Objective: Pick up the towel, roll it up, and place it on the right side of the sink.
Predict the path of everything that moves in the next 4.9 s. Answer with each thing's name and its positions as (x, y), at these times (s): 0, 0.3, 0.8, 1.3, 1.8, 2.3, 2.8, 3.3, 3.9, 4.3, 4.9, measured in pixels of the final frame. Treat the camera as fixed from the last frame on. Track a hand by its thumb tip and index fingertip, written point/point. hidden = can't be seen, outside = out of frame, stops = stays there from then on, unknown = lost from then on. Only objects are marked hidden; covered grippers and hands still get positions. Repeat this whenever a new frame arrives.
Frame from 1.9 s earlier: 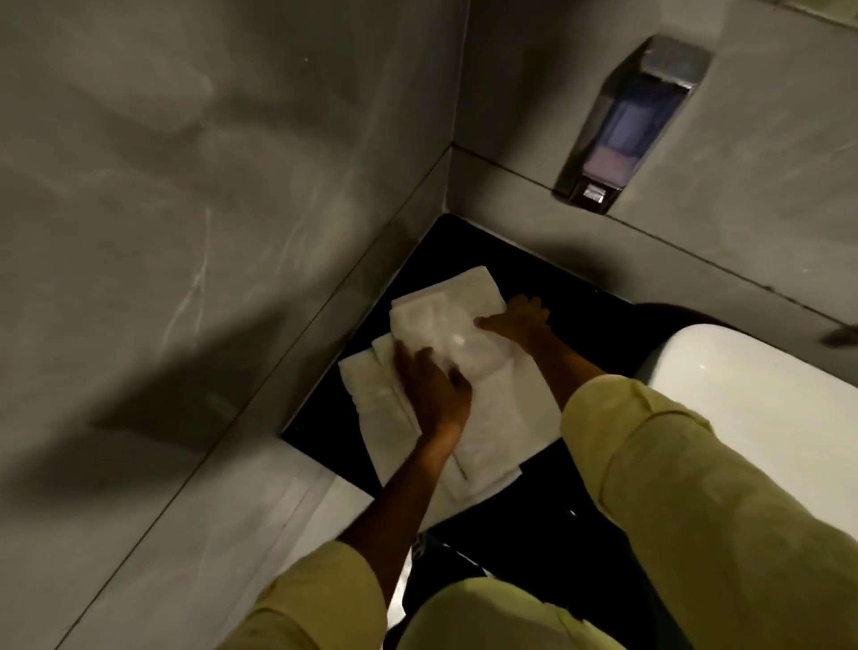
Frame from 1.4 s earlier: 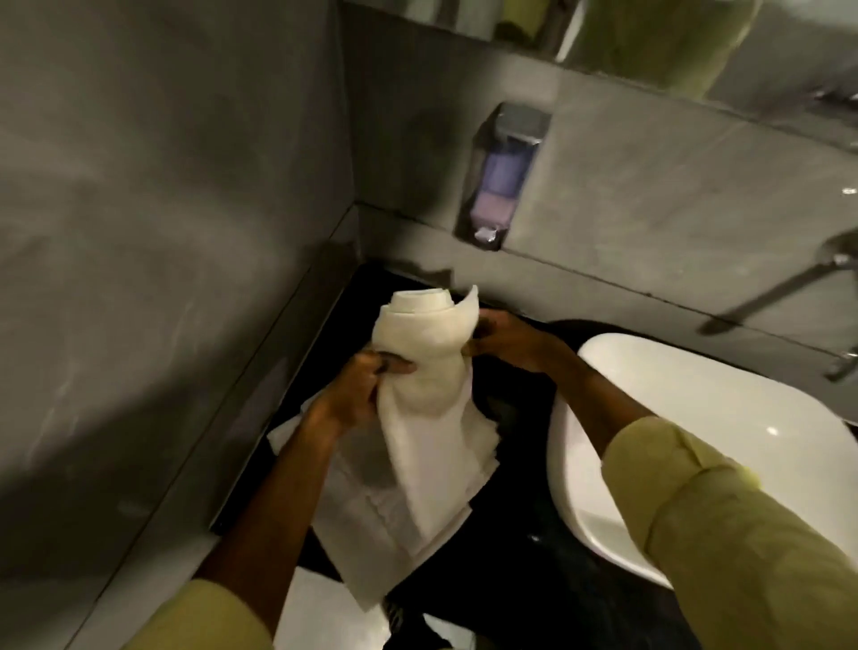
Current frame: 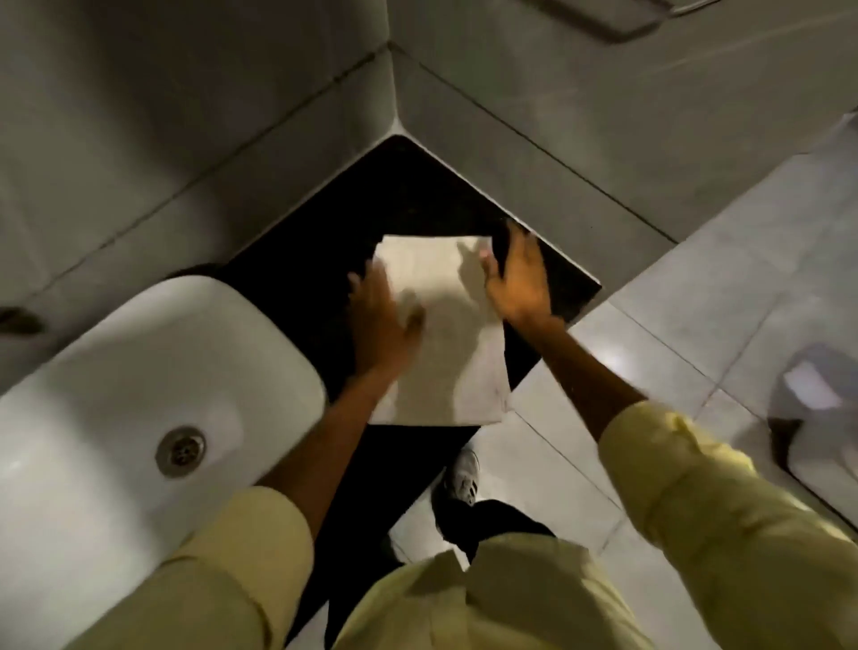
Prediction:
white hand towel: (440, 331) (435, 324) (436, 327) (437, 335) (439, 337) (437, 349) (437, 348) (443, 364) (446, 390) (439, 419) (442, 416)
left hand: (425, 310)/(381, 270) (449, 357)/(441, 317) (403, 263)/(408, 228) (394, 296)/(407, 262) (405, 274)/(411, 264) (392, 343)/(391, 329) (399, 327)/(415, 283) (409, 373)/(412, 341) (408, 396)/(428, 345) (409, 447)/(432, 417) (408, 426)/(429, 383)
right hand: (482, 255)/(510, 230) (448, 305)/(443, 273) (466, 258)/(469, 232) (482, 291)/(472, 264) (473, 286)/(467, 261) (483, 336)/(479, 313) (470, 327)/(465, 291) (480, 388)/(475, 359) (478, 388)/(473, 351) (487, 434)/(483, 386) (476, 436)/(462, 385)

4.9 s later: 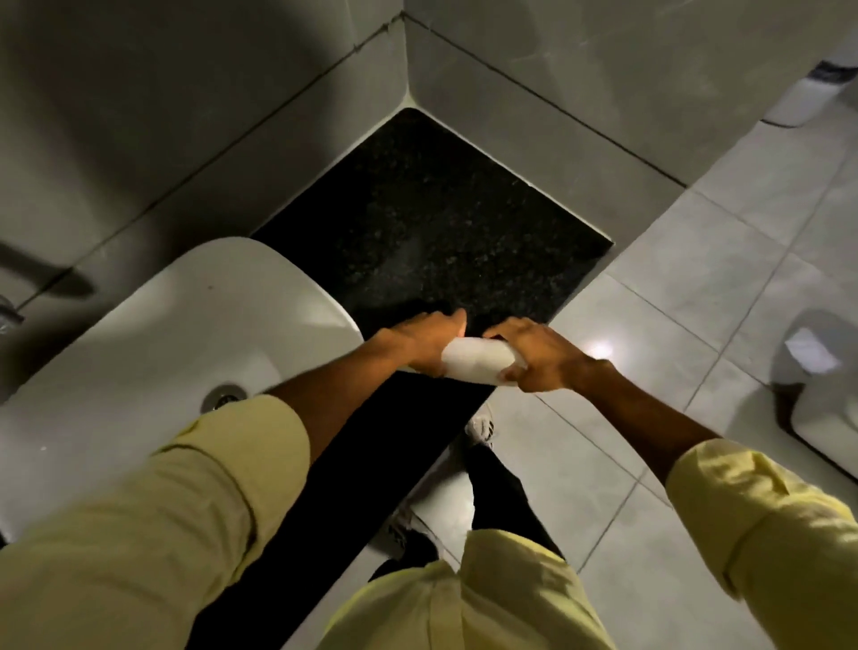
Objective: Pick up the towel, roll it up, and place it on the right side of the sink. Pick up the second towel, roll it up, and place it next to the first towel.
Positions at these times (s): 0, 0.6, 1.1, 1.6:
white hand towel: (472, 359) (367, 232) (329, 207) (308, 185)
left hand: (440, 372)/(456, 333) (344, 250)/(360, 215) (307, 219)/(313, 198) (220, 279)/(156, 246)
right hand: (503, 380)/(488, 334) (386, 269)/(375, 216) (347, 243)/(337, 191) (286, 267)/(275, 206)

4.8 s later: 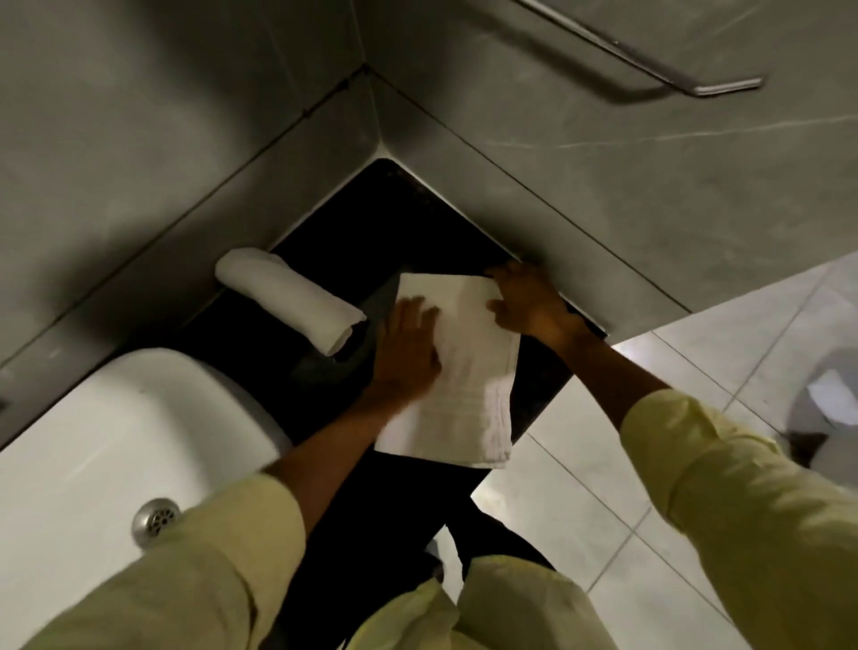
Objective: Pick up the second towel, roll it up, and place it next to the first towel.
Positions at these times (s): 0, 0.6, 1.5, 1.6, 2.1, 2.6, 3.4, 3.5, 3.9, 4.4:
white hand towel: (453, 370) (453, 381) (450, 396) (449, 393) (448, 397) (444, 416) (436, 456) (434, 464) (430, 490) (420, 496)
left hand: (433, 351)/(436, 307) (414, 313)/(432, 298) (415, 332)/(430, 324) (404, 356)/(418, 346) (415, 352)/(438, 293) (422, 407)/(428, 359) (413, 440)/(438, 397) (417, 471)/(433, 421) (408, 446)/(430, 421) (419, 461)/(420, 445)
right hand: (492, 304)/(493, 272) (515, 340)/(505, 328) (501, 355)/(493, 336) (503, 376)/(494, 350) (490, 366)/(481, 321) (478, 437)/(480, 385) (468, 462)/(467, 417) (459, 479)/(463, 441) (466, 464)/(462, 421) (446, 500)/(453, 462)

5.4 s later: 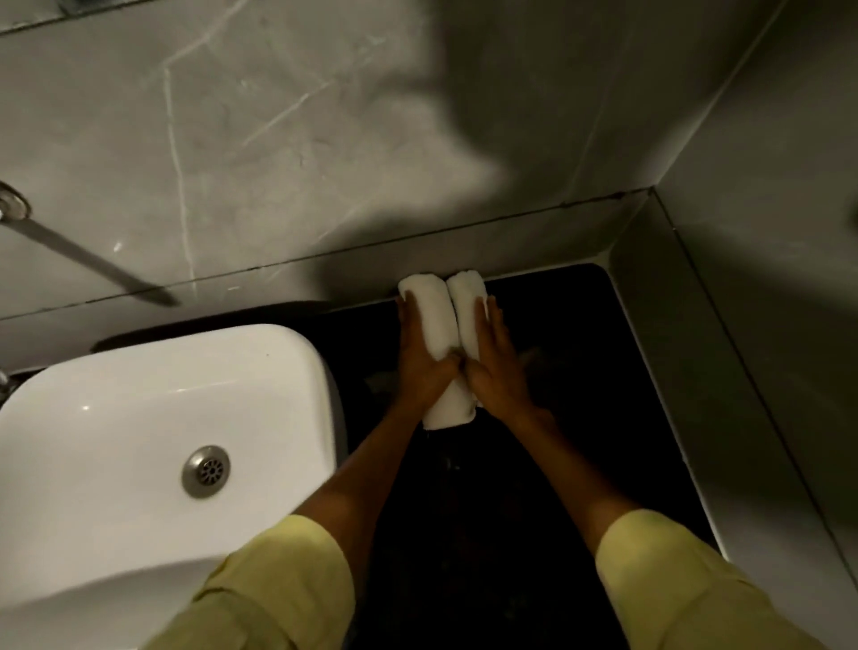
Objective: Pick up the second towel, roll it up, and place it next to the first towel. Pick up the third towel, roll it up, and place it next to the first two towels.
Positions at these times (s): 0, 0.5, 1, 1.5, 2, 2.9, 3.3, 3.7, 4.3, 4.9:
white hand towel: hidden hidden hidden outside outside hidden outside (587, 553) (585, 555) (581, 558)
left hand: (457, 349)/(405, 300) (440, 330)/(402, 299) (435, 328)/(393, 301) outside outside outside (508, 487)/(505, 421) (568, 579)/(572, 504) (551, 496)/(574, 463) (591, 461)/(615, 427)
right hand: (450, 350)/(483, 298) (448, 316)/(477, 284) (456, 311)/(478, 285) outside outside outside (652, 571)/(671, 528) (604, 532)/(620, 490) (609, 467)/(641, 424) (651, 486)/(649, 461)

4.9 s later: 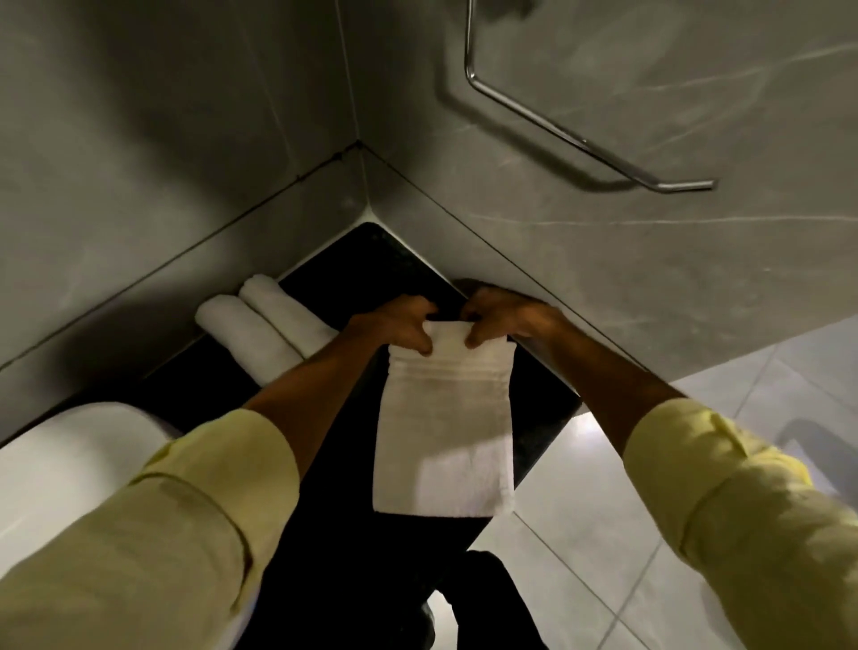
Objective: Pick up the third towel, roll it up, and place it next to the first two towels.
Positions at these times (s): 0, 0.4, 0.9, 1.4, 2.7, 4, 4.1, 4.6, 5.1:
white hand towel: (446, 418) (447, 430) (446, 437) (442, 452) (448, 490) (429, 416) (407, 373) (297, 284) (293, 277)
left hand: (430, 356)/(436, 326) (416, 391)/(429, 355) (416, 374)/(430, 357) (413, 421)/(420, 417) (413, 475)/(438, 426) (407, 409)/(413, 365) (400, 370)/(398, 320) (276, 336)/(221, 321) (276, 325)/(213, 320)
right hand: (471, 346)/(465, 332) (487, 404)/(474, 373) (477, 383)/(477, 353) (483, 444)/(481, 413) (469, 490)/(468, 440) (435, 439)/(453, 374) (410, 391)/(413, 334) (313, 319)/(300, 266) (286, 310)/(290, 259)

